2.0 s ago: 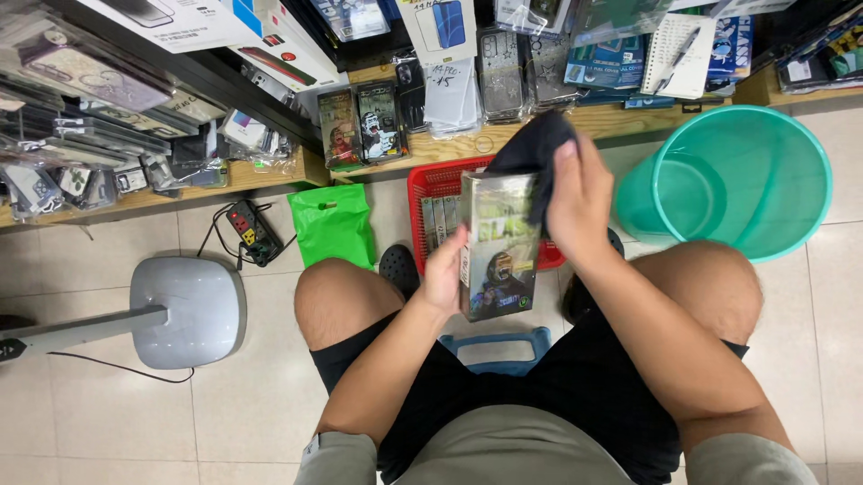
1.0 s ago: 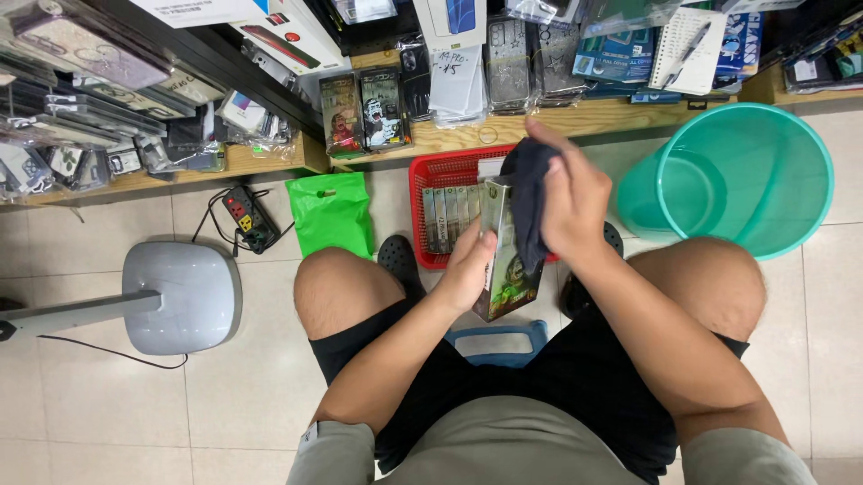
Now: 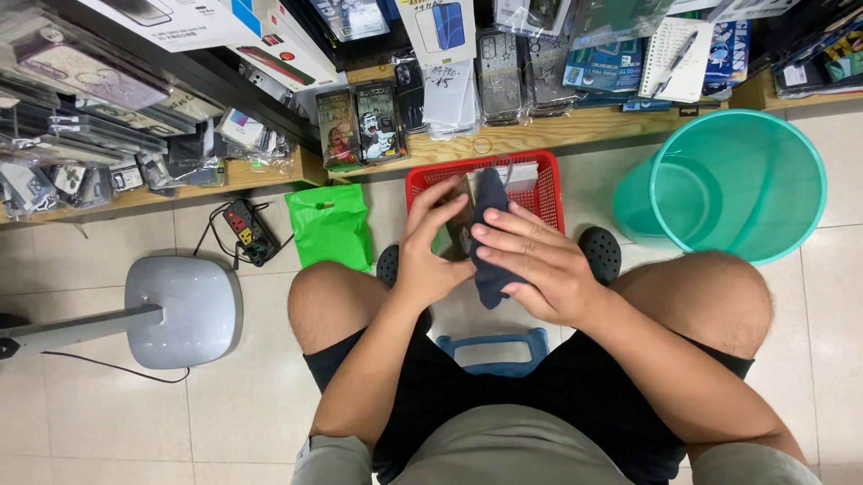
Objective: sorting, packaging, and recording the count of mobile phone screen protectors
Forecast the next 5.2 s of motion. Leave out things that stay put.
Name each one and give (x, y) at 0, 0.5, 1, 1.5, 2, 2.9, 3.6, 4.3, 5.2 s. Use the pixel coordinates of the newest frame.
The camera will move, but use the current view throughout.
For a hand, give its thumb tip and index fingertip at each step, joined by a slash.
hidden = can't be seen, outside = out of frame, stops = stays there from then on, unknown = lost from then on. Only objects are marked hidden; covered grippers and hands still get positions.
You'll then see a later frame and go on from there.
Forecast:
holographic screen protector box: (461, 226) (425, 214) (417, 196) (409, 194) (439, 237) (393, 234) (409, 212) (454, 233) (456, 237)
dark cleaning cloth: (491, 236) (529, 200) (454, 219) (499, 195) (523, 200) (485, 193) (525, 226) (527, 189) (482, 210)
left hand: (487, 252)/(467, 200) (382, 193)/(421, 168) (381, 176)/(428, 157) (351, 178)/(405, 150) (392, 203)/(442, 180) (331, 210)/(379, 148) (359, 201)/(379, 145) (428, 205)/(436, 179) (475, 238)/(468, 208)
right hand: (501, 284)/(477, 248) (561, 195)/(544, 201) (445, 273)/(421, 226) (520, 169)/(501, 151) (544, 166)/(524, 164) (534, 187)/(526, 199) (556, 180)/(542, 191) (548, 177)/(535, 185) (484, 248)/(468, 206)

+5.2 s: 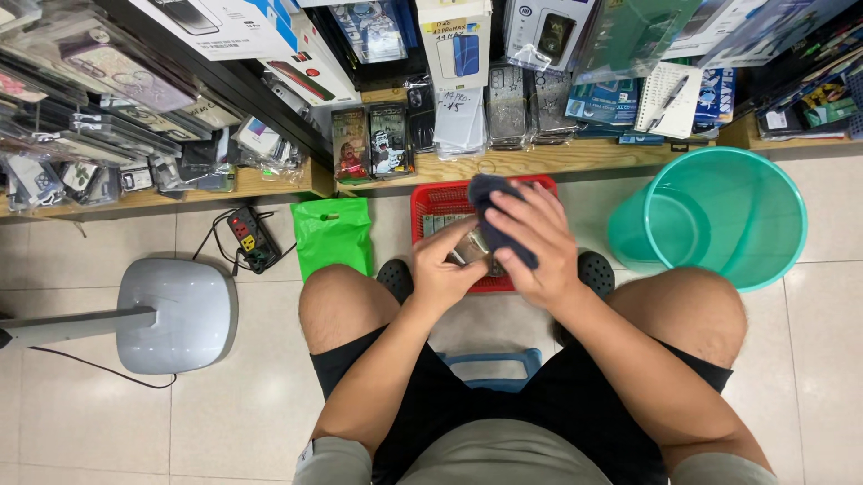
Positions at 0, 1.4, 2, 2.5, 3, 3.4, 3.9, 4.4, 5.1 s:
holographic screen protector box: (471, 245) (442, 224) (426, 208) (431, 210) (488, 262) (500, 286) (414, 201) (432, 196) (450, 214)
dark cleaning cloth: (500, 218) (515, 227) (497, 260) (515, 257) (497, 218) (502, 209) (461, 239) (463, 242) (517, 216)
left hand: (488, 248)/(484, 218) (406, 200)/(413, 187) (377, 192)/(390, 181) (387, 198)/(420, 173) (467, 225)/(489, 201) (479, 233)/(506, 219) (371, 189)/(415, 168) (386, 192)/(416, 173) (416, 210)/(424, 173)
right hand: (502, 253)/(487, 214) (530, 211)/(517, 192) (492, 251)/(486, 221) (523, 225)/(516, 205) (484, 271)/(480, 210) (493, 225)/(500, 172) (441, 285)/(442, 239) (449, 310)/(431, 266) (531, 209)/(527, 175)

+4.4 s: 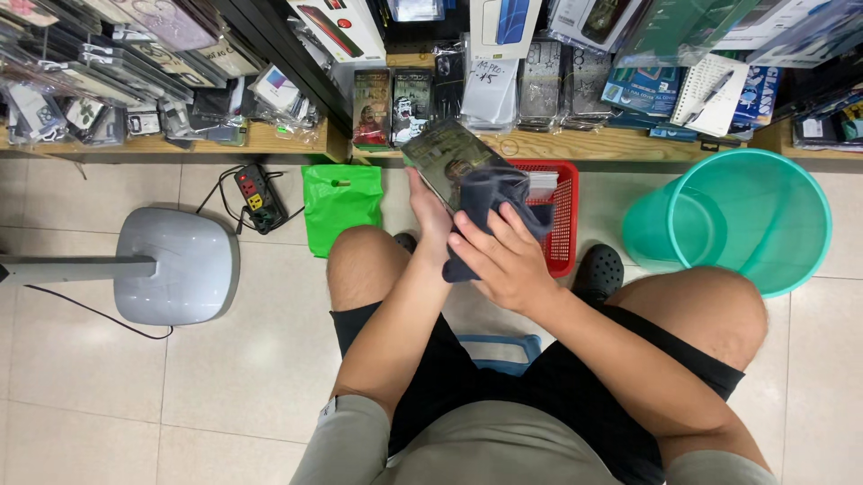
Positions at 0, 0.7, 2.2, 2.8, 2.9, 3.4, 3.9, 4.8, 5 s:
holographic screen protector box: (456, 168) (481, 186) (431, 172) (450, 180) (449, 182) (464, 195) (493, 196) (522, 194) (509, 211)
dark cleaning cloth: (494, 216) (551, 195) (600, 194) (730, 206) (727, 206) (660, 218) (659, 220) (665, 228) (665, 228)
left hand: (409, 159)/(441, 143) (449, 177)/(458, 140) (383, 148)/(407, 133) (407, 157)/(429, 140) (407, 161)/(428, 144) (429, 177)/(441, 162) (478, 213)/(480, 188) (512, 215)/(520, 174) (492, 211)/(501, 170)
right hand: (472, 284)/(457, 238) (568, 189)/(567, 152) (624, 175)/(614, 159) (767, 186)/(778, 176) (757, 196)/(769, 183) (641, 231)/(656, 222) (656, 232)/(680, 213) (566, 178)/(544, 161) (542, 217)/(549, 180)

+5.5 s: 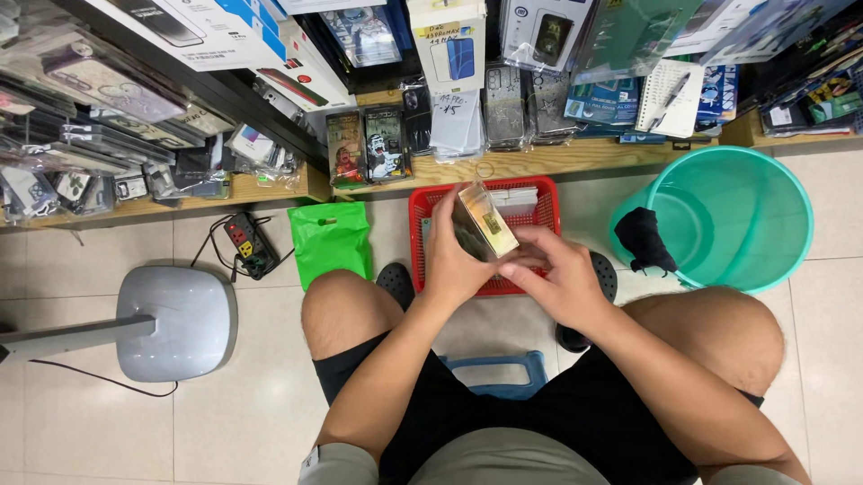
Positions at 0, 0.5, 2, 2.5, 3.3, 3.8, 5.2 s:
holographic screen protector box: (483, 224) (494, 240) (500, 247) (483, 237) (429, 229) (397, 208) (514, 246)
stack of white screen protector sleeves: hidden hidden hidden hidden hidden (496, 213) (613, 140)
left hand: (512, 258)/(457, 188) (508, 250)/(492, 207) (508, 277)/(485, 232) (490, 266)/(453, 198) (460, 226)/(499, 190) (455, 204)/(497, 179) (529, 239)/(487, 228)
right hand: (506, 265)/(510, 236) (517, 252)/(523, 224) (533, 226)/(532, 196) (496, 265)/(498, 254) (521, 196)/(487, 202) (493, 208)/(484, 188) (649, 156)/(657, 148)

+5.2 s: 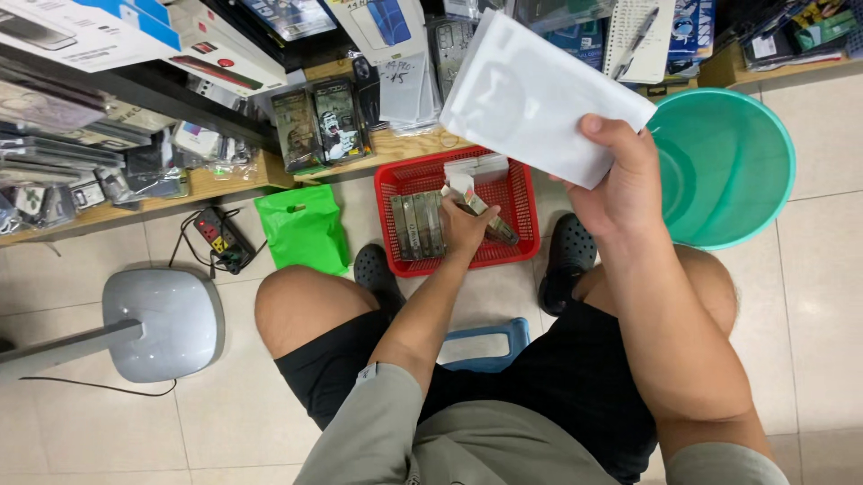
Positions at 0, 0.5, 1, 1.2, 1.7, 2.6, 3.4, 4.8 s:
stack of white screen protector sleeves: (543, 101) (544, 105) (526, 133) (483, 186) (440, 177) (420, 181) (423, 177) (422, 168)
left hand: (497, 206)/(454, 199) (487, 218)/(472, 201) (477, 171)/(473, 156) (446, 164)/(500, 181) (438, 215)/(445, 178) (419, 219)/(407, 176) (400, 207)/(399, 174) (403, 192)/(400, 171)
right hand: (580, 117)/(593, 105) (575, 119)/(590, 98) (545, 135)/(558, 105) (509, 187)/(516, 149) (457, 187)/(483, 129) (434, 188)/(441, 171) (445, 179)/(453, 166) (447, 169)/(456, 151)

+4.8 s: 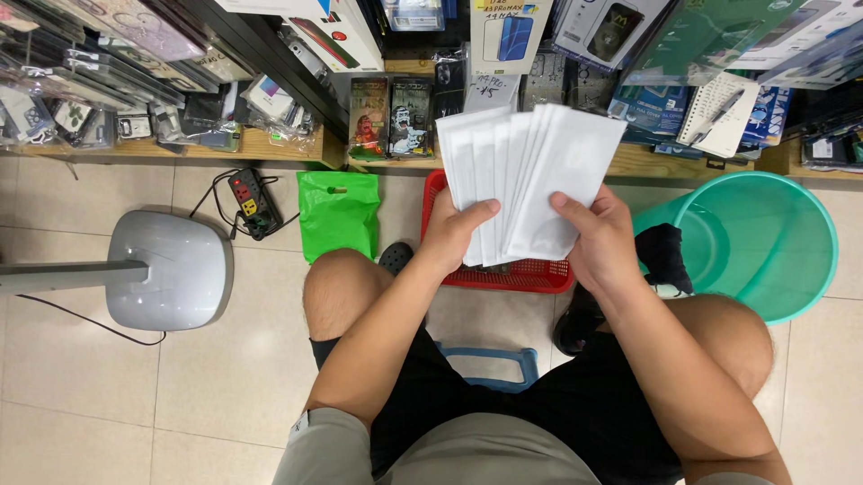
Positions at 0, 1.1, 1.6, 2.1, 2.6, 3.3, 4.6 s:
stack of white screen protector sleeves: (523, 183) (532, 177) (522, 197) (481, 174) (496, 178) (471, 176) (446, 236)
single white screen protector sleeve: hidden hidden hidden hidden hidden (504, 176) (551, 161)
left hand: (498, 202)/(494, 181) (479, 179)/(487, 176) (511, 188)/(485, 170) (474, 171)/(460, 154) (501, 196)/(479, 173) (464, 172)/(461, 161) (446, 227)/(430, 224)
right hand: (552, 190)/(562, 175) (567, 183)/(575, 173) (517, 200)/(526, 187) (538, 190)/(527, 167) (560, 181)/(514, 175) (536, 192)/(528, 194) (582, 183)/(574, 186)

